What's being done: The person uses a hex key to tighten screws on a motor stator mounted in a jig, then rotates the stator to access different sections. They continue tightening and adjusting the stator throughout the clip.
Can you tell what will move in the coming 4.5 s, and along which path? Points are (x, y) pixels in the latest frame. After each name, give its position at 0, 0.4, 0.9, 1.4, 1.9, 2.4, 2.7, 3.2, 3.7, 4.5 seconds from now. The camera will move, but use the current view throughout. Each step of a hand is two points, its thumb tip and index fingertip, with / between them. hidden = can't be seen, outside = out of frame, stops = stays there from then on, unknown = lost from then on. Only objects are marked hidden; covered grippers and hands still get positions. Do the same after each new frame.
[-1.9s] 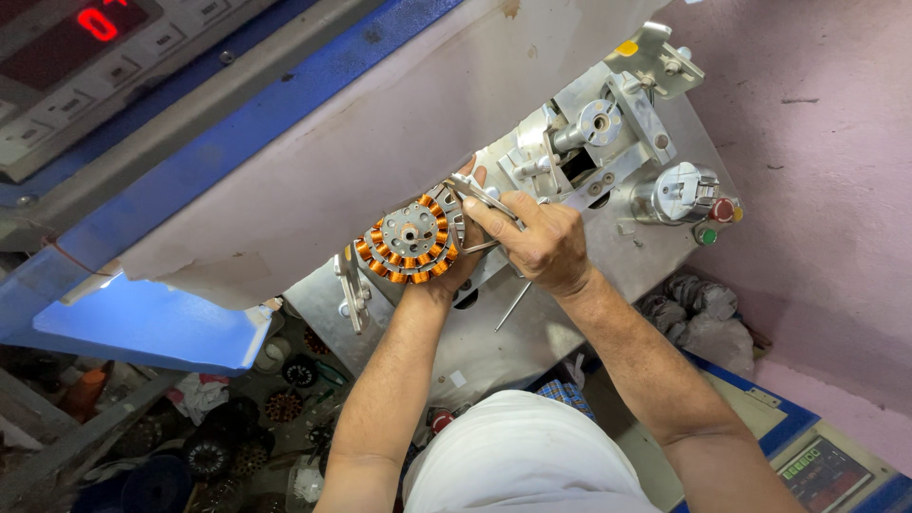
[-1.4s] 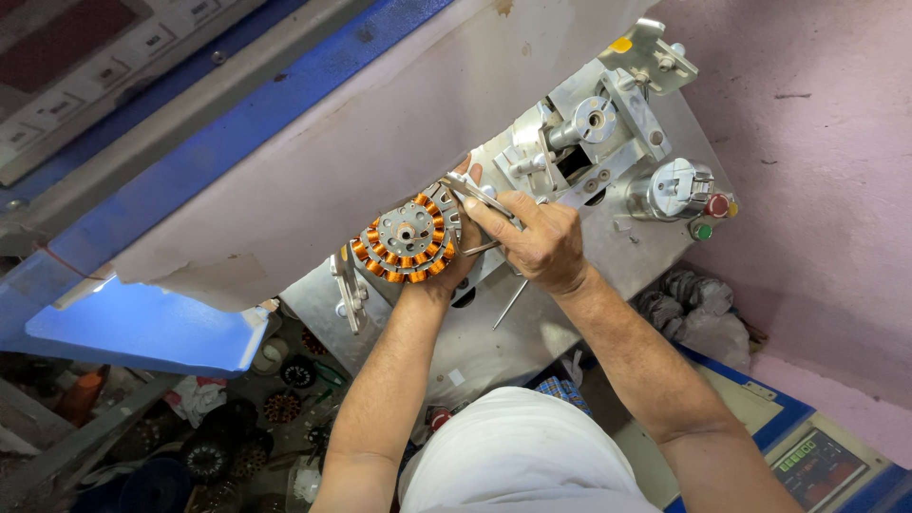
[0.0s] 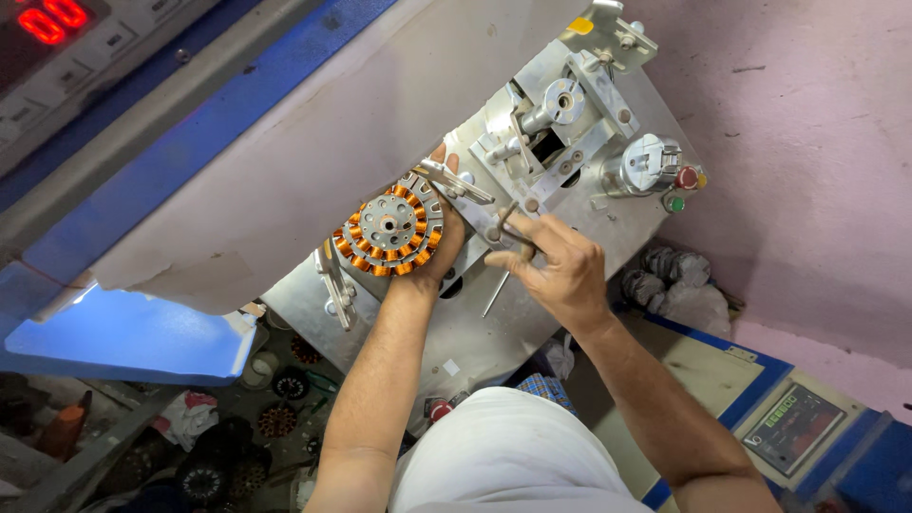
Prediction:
metal hex key: (513, 234) (461, 225) (452, 229) (448, 223) (447, 229) (446, 225) (447, 223) (448, 231) (439, 229) (444, 236)
copper-wound motor stator: (389, 228) (387, 225) (392, 223) (388, 220) (388, 225) (390, 224) (388, 222) (389, 223) (383, 224) (375, 203)
left hand: (450, 189)/(451, 153) (434, 183)/(435, 151) (454, 187)/(443, 150) (451, 187)/(439, 150) (451, 185)/(438, 148) (450, 185)/(437, 149) (450, 186)/(436, 150) (403, 185)/(422, 153) (405, 188)/(417, 160) (445, 201)/(452, 179)
right hand: (494, 257)/(505, 213) (503, 252)/(459, 221) (489, 253)/(453, 222) (494, 248)/(445, 216) (481, 250)/(447, 224) (468, 243)/(461, 232) (484, 244)/(446, 212) (481, 247)/(453, 225) (459, 245)/(449, 232) (470, 244)/(444, 221)

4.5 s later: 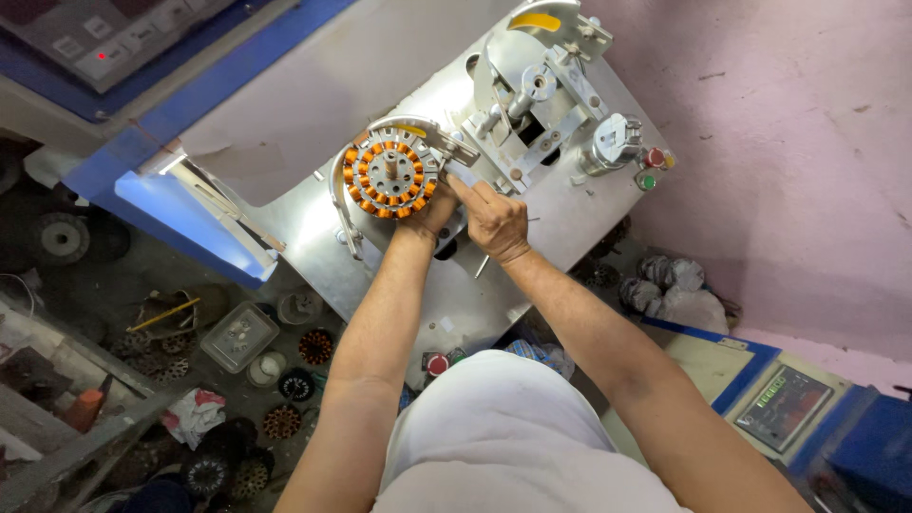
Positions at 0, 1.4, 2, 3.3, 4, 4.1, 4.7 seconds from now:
left hand: (451, 172)/(457, 156) (449, 174)/(453, 165) (447, 160)/(450, 144) (406, 159)/(427, 136) (411, 181)/(427, 173) stops
right hand: (473, 196)/(450, 173) (456, 188)/(460, 193) (462, 191)/(446, 170) (464, 195)/(463, 186) (452, 186)/(446, 178) (452, 187)/(445, 177) (449, 183)/(456, 190)

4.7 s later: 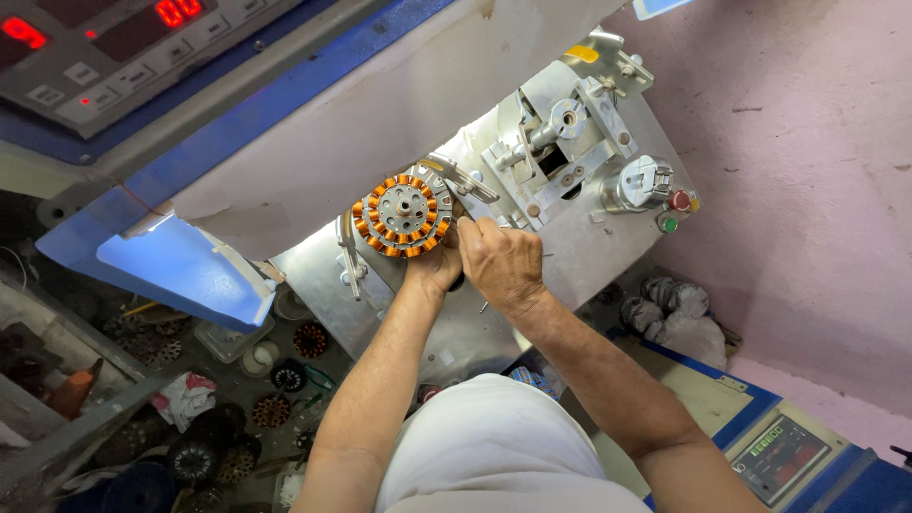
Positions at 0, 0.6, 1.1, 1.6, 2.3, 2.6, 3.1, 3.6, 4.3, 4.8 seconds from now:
metal hex key: (457, 227) (463, 233) (470, 240) (466, 239) (466, 252) (462, 252) (460, 242) (467, 245) stops
right hand: (464, 229)/(472, 238) (479, 249)/(473, 226) (480, 252)/(487, 278) (473, 257)/(490, 265) (473, 265)/(487, 279) (472, 263)/(480, 279) (462, 246)/(485, 259) (472, 262)/(492, 269) stops

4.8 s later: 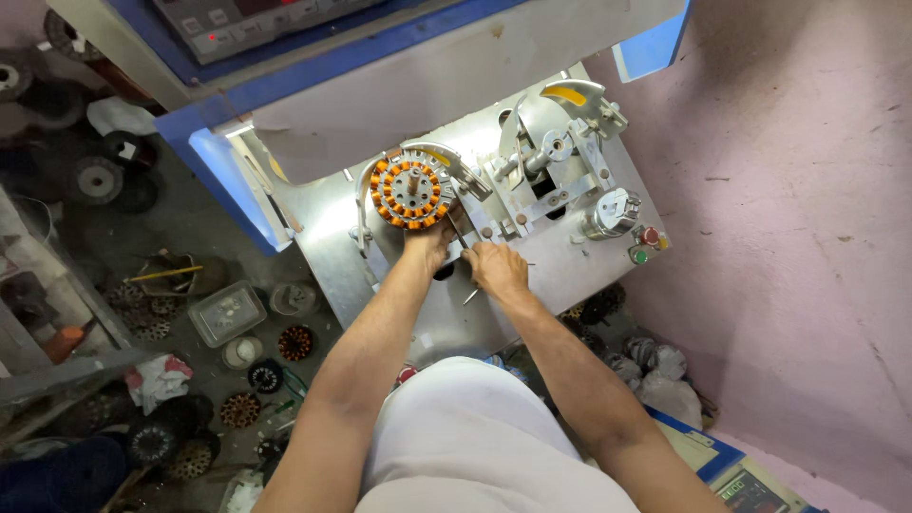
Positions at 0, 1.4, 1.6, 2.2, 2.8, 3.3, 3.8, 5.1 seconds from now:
metal hex key: (459, 235) (479, 267) stops
left hand: (444, 203)/(446, 195) (423, 368)/(392, 351) (412, 355)/(388, 346) (342, 253)/(333, 253) stops
right hand: (462, 251)/(473, 260) (495, 255)/(506, 249) (483, 233)/(489, 227) (428, 183)/(418, 162) stops

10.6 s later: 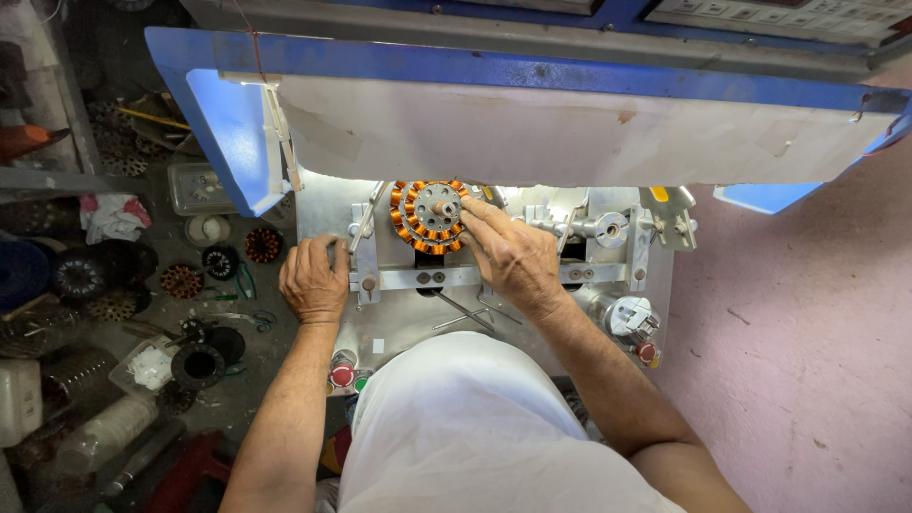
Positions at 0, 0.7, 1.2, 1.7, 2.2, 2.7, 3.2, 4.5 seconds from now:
left hand: (343, 243)/(330, 241) (343, 243)/(330, 240) (342, 243)/(330, 239) (344, 243)/(331, 241) (343, 243)/(331, 240) (343, 242)/(330, 240) (343, 243)/(331, 240) (419, 278)/(403, 274)
right hand: (464, 238)/(465, 215) (464, 236)/(464, 215) (464, 238)/(464, 217) (464, 237)/(464, 214) (466, 241)/(466, 219) (463, 237)/(465, 216) (464, 238)/(465, 219) (447, 245)/(457, 225)

